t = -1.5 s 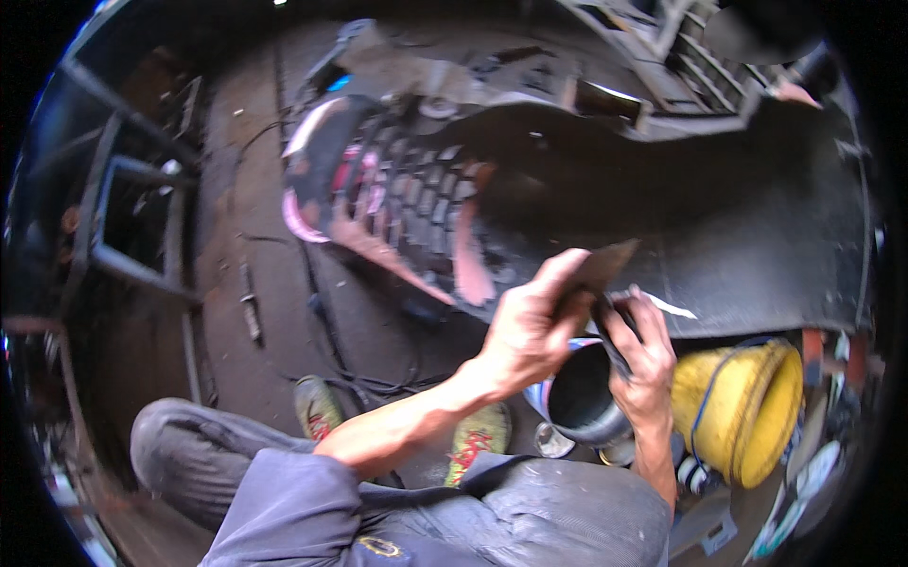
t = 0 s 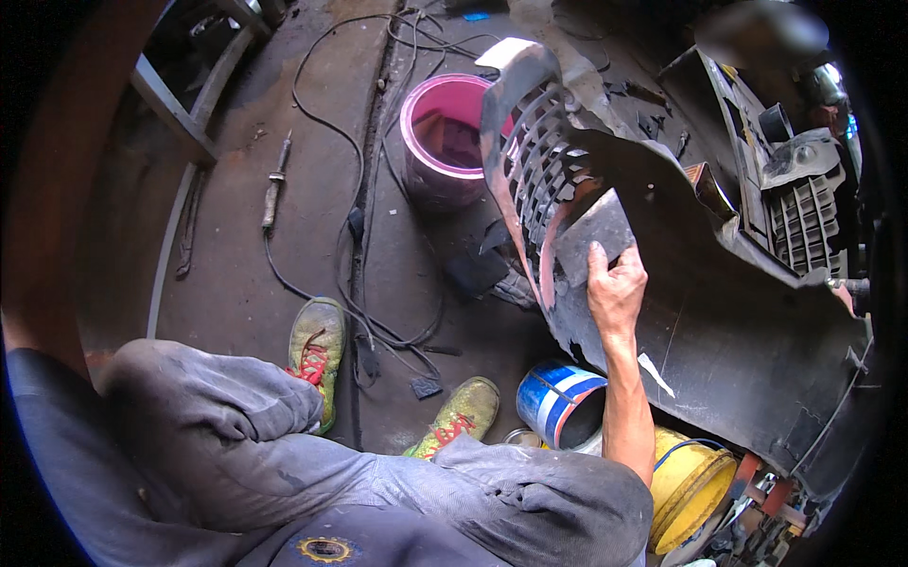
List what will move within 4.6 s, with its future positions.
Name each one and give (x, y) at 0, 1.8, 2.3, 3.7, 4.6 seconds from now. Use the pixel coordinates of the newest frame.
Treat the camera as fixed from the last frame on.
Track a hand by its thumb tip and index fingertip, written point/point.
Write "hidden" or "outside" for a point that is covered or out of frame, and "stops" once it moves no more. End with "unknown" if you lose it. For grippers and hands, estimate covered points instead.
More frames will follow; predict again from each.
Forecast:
square metal spreader sheet: (596, 238) (742, 318) (633, 535) (650, 389) (649, 385)
left hand: (488, 183)/(488, 79) (390, 9)/outside outside unknown
right hand: (596, 243)/(605, 232) (738, 344)/(738, 340) (628, 558)/(637, 537) (648, 396)/(653, 396) (645, 393)/(652, 392)

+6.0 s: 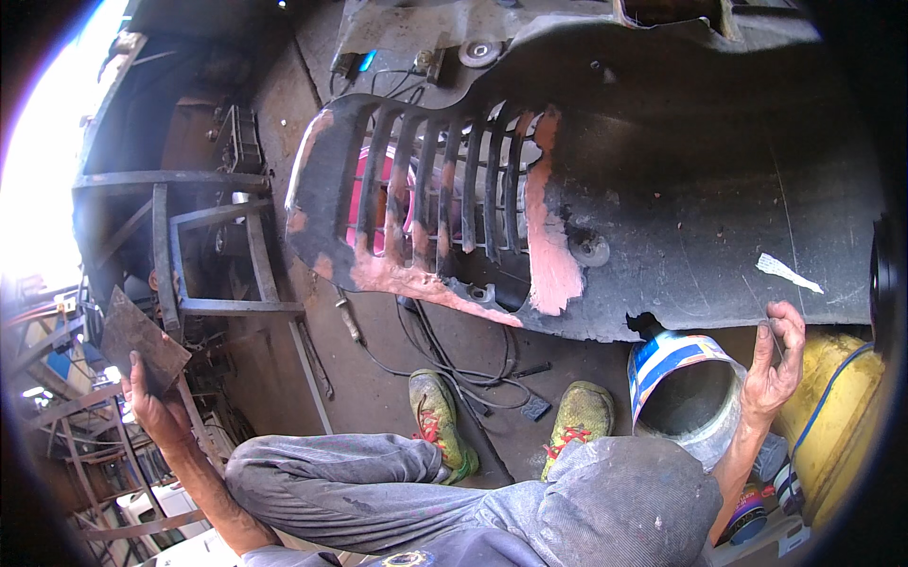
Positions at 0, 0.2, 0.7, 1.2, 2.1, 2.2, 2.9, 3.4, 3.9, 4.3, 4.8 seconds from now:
square metal sheet with filler smears: (143, 343) (143, 343) (140, 348) (137, 381) (290, 348) (285, 349) (322, 344) (335, 327) (339, 327) (362, 297) (358, 247)
square metal spreader sheet: (772, 329) (772, 329) (774, 331) (770, 304) (305, 351) (293, 342) (335, 350) (343, 353) (341, 347) (360, 319) (355, 266)
corded soldering iron: (345, 309) (345, 309) (345, 309) (345, 309) (345, 309) (345, 309) (345, 309) (338, 307) (332, 279) (139, 223) hidden
left hand: (132, 360)/(130, 346) (133, 360)/(129, 346) (129, 366)/(126, 351) (130, 402)/(127, 383) (282, 354)/(281, 333) (277, 355)/(276, 334) (317, 351)/(321, 336) (336, 358)/(337, 346) (333, 349)/(327, 341) (349, 321)/(341, 307) (339, 264)/(344, 247)
right hand: (762, 329)/(771, 323) (762, 329)/(771, 323) (762, 329)/(772, 325) (771, 322)/(779, 316) (334, 356)/(281, 349) (316, 339)/(280, 344) (354, 359)/(319, 352) (330, 321)/(349, 315) (339, 310)/(351, 292) (166, 269)/(174, 188) outside

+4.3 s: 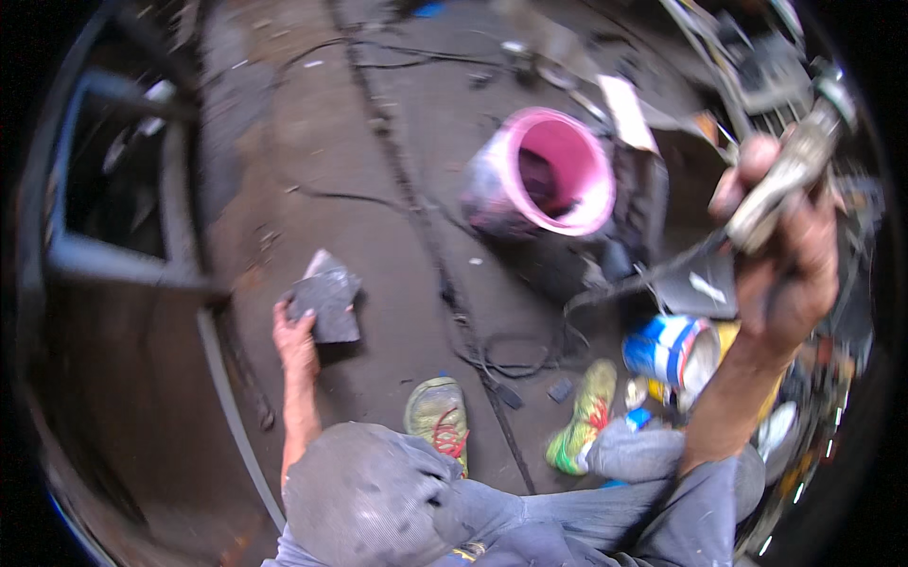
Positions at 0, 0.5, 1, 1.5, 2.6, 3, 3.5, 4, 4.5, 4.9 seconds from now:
square metal sheet with filler smears: (331, 281) (371, 213) (541, 313) (533, 338) (478, 332) (510, 340) (562, 358) (534, 345) (522, 320) (507, 326)
square metal spreader sheet: (325, 310) (360, 240) (514, 319) (510, 336) (456, 354) (489, 360) (537, 373) (510, 365) (503, 336) (489, 344)
corded soldering iron: (809, 135) (822, 443) (599, 441) (595, 394) (609, 388) stops
round metal can lid: (634, 394) (634, 394) (634, 394) (634, 394) (683, 401) (688, 384) (690, 384) (696, 400) stops
left hand: (311, 313)/(293, 292) (321, 229)/(327, 207) (478, 297)/(495, 275) (466, 299)/(486, 298) (387, 312)/(410, 287) (422, 320)/(442, 292) (485, 331)/(502, 311) (447, 323)/(470, 300) (447, 298)/(470, 281) (426, 306)/(445, 280)
right hand: (792, 200)/(767, 112) (783, 468)/(794, 434) (568, 451)/(577, 452) (580, 414)/(589, 406) (664, 394)/(682, 401) (669, 380)/(684, 384) (677, 376)/(682, 383) (705, 394)/(708, 389) (619, 498)/(645, 492) (629, 496)/(648, 488)

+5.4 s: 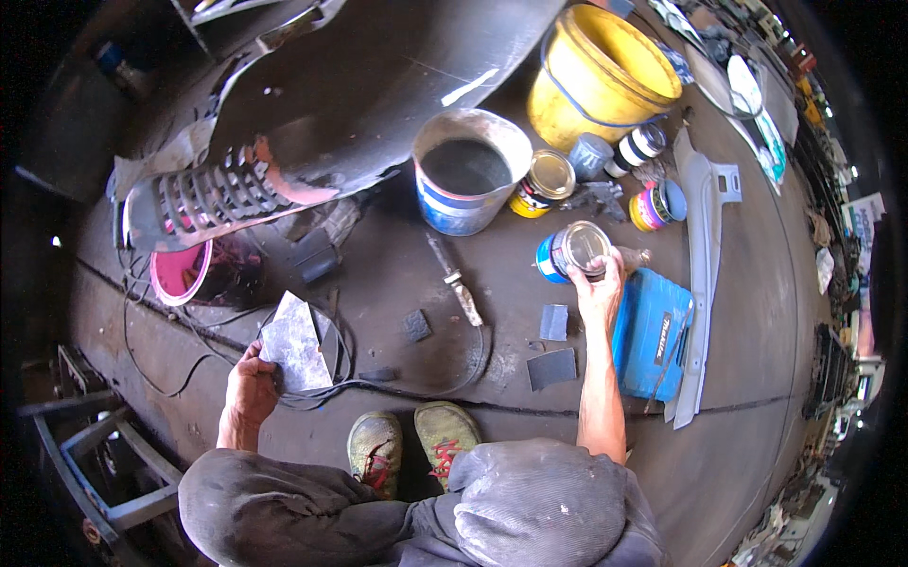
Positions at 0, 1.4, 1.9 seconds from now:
square metal sheet with filler smears: (306, 333) (254, 257) hidden
square metal spreader sheet: (295, 352) (259, 252) hidden
left hand: (268, 367)/(270, 339) (213, 457)/(271, 412) (270, 467)/(230, 387)
right hand: (571, 269)/(594, 265) (595, 403)/(554, 381) (489, 409)/(486, 344)

